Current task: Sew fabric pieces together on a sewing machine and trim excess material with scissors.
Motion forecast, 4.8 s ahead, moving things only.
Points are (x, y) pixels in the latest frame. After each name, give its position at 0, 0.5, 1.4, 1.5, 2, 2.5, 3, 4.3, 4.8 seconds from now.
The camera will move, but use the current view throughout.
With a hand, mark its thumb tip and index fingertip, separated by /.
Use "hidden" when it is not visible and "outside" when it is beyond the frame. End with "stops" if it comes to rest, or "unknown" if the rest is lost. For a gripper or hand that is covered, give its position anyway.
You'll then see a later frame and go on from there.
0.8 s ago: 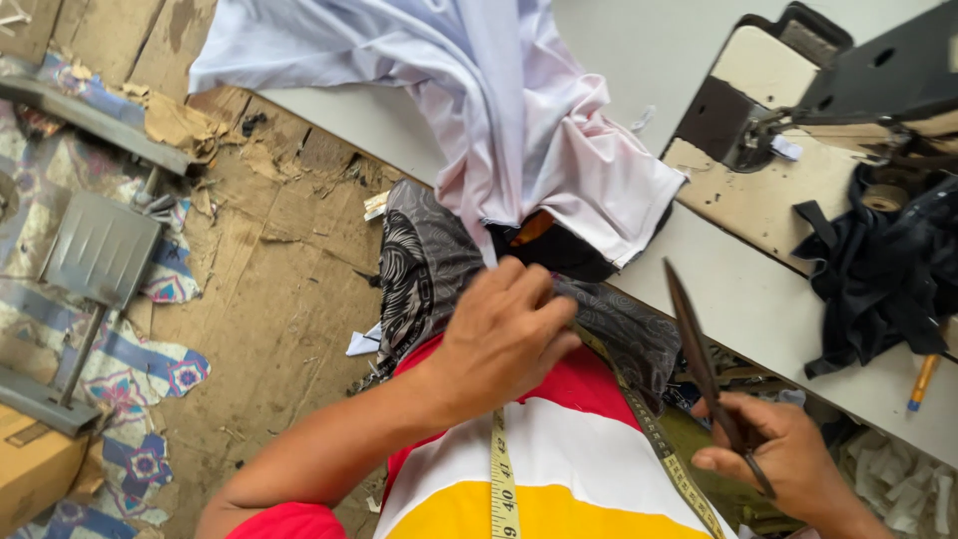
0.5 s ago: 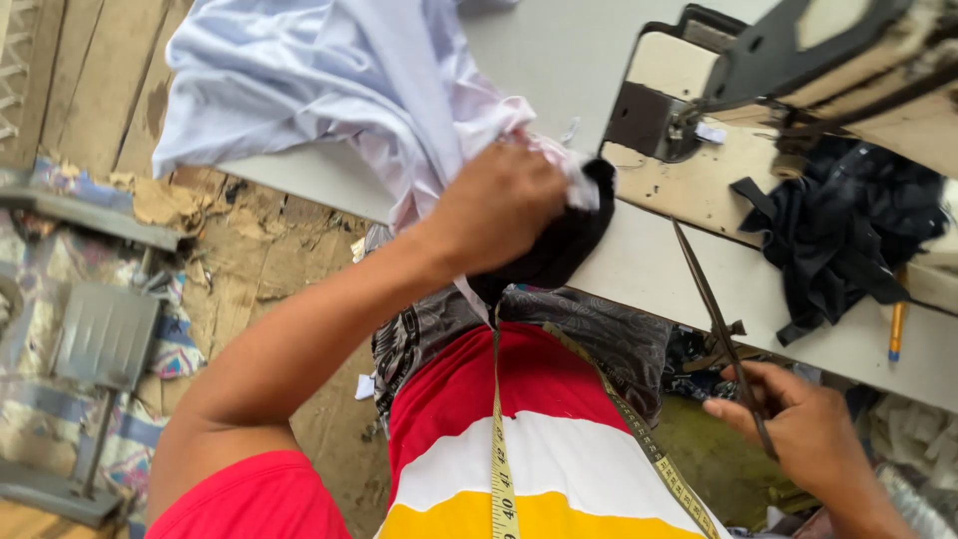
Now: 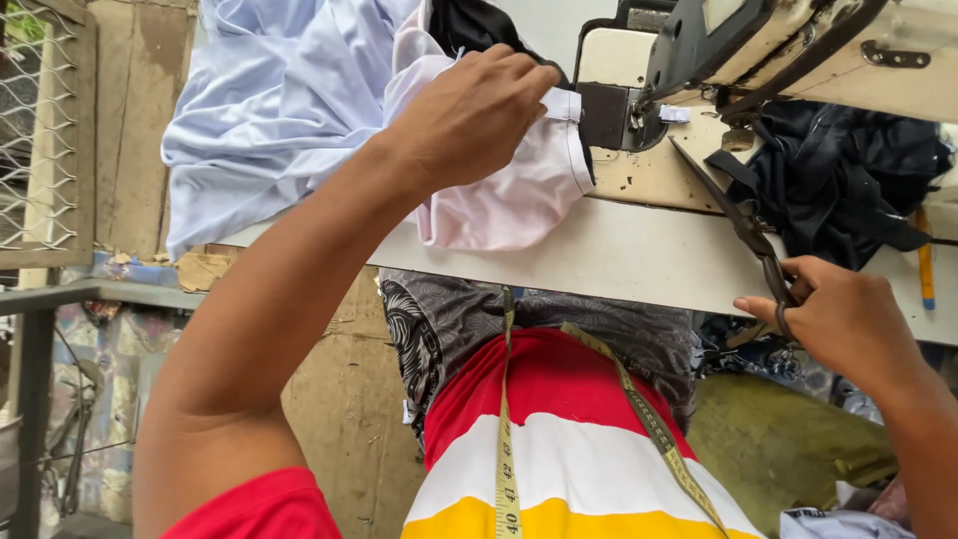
white shirt with black collar: (374, 120) (399, 101) (400, 127) (399, 122) (410, 125) (426, 125) (440, 120) (446, 104) (449, 107)
large dark tailor's scissors: (753, 240) (749, 279) (668, 356) (664, 357) (649, 362) (646, 345) (642, 351) (630, 321) (630, 318)
left hand: (550, 108)/(541, 93) (516, 216)/(522, 229) (628, 291)/(634, 294) (626, 293)/(635, 297) (631, 295)/(637, 298) (631, 306)/(640, 312) (646, 318)/(648, 312) (618, 262)/(605, 186) (616, 274)/(602, 195)
right hand: (740, 307)/(785, 270) (735, 346)/(788, 349) (637, 432)/(709, 434) (633, 436)/(706, 434) (623, 435)/(692, 443) (612, 412)/(685, 426) (612, 414)/(675, 430) (605, 385)/(672, 402) (602, 386)/(669, 401)

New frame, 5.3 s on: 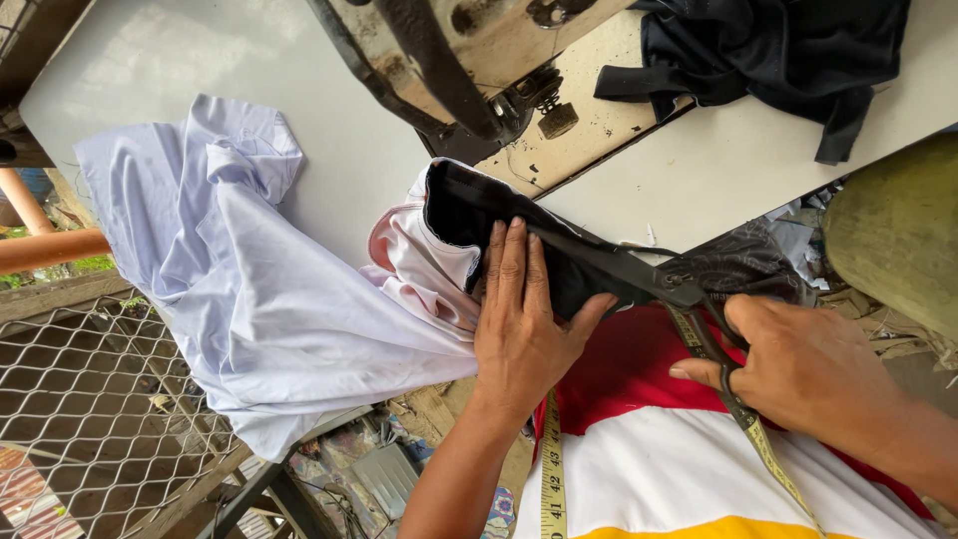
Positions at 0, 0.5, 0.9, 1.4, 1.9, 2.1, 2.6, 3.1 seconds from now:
white shirt with black collar: (332, 292) (305, 286) (239, 331) (225, 414) (209, 428) (199, 438) (215, 429) (215, 431)
large dark tailor's scissors: (662, 283) (667, 271) (668, 274) (655, 255) (647, 267) (644, 262) (592, 253) (535, 258)
left hand: (611, 288)/(536, 239) (456, 188)/(414, 161) (414, 310)/(365, 266) (398, 320)/(346, 336) (394, 319)/(336, 343) (421, 370)/(346, 343) (425, 370)/(327, 371) (411, 351)/(315, 364)
right hand: (677, 375)/(765, 350) (688, 353)/(766, 335) (680, 335)/(759, 317) (677, 333)/(753, 306) (675, 343)/(758, 333) (663, 337)/(738, 319) (633, 357)/(668, 279) (591, 357)/(613, 271)

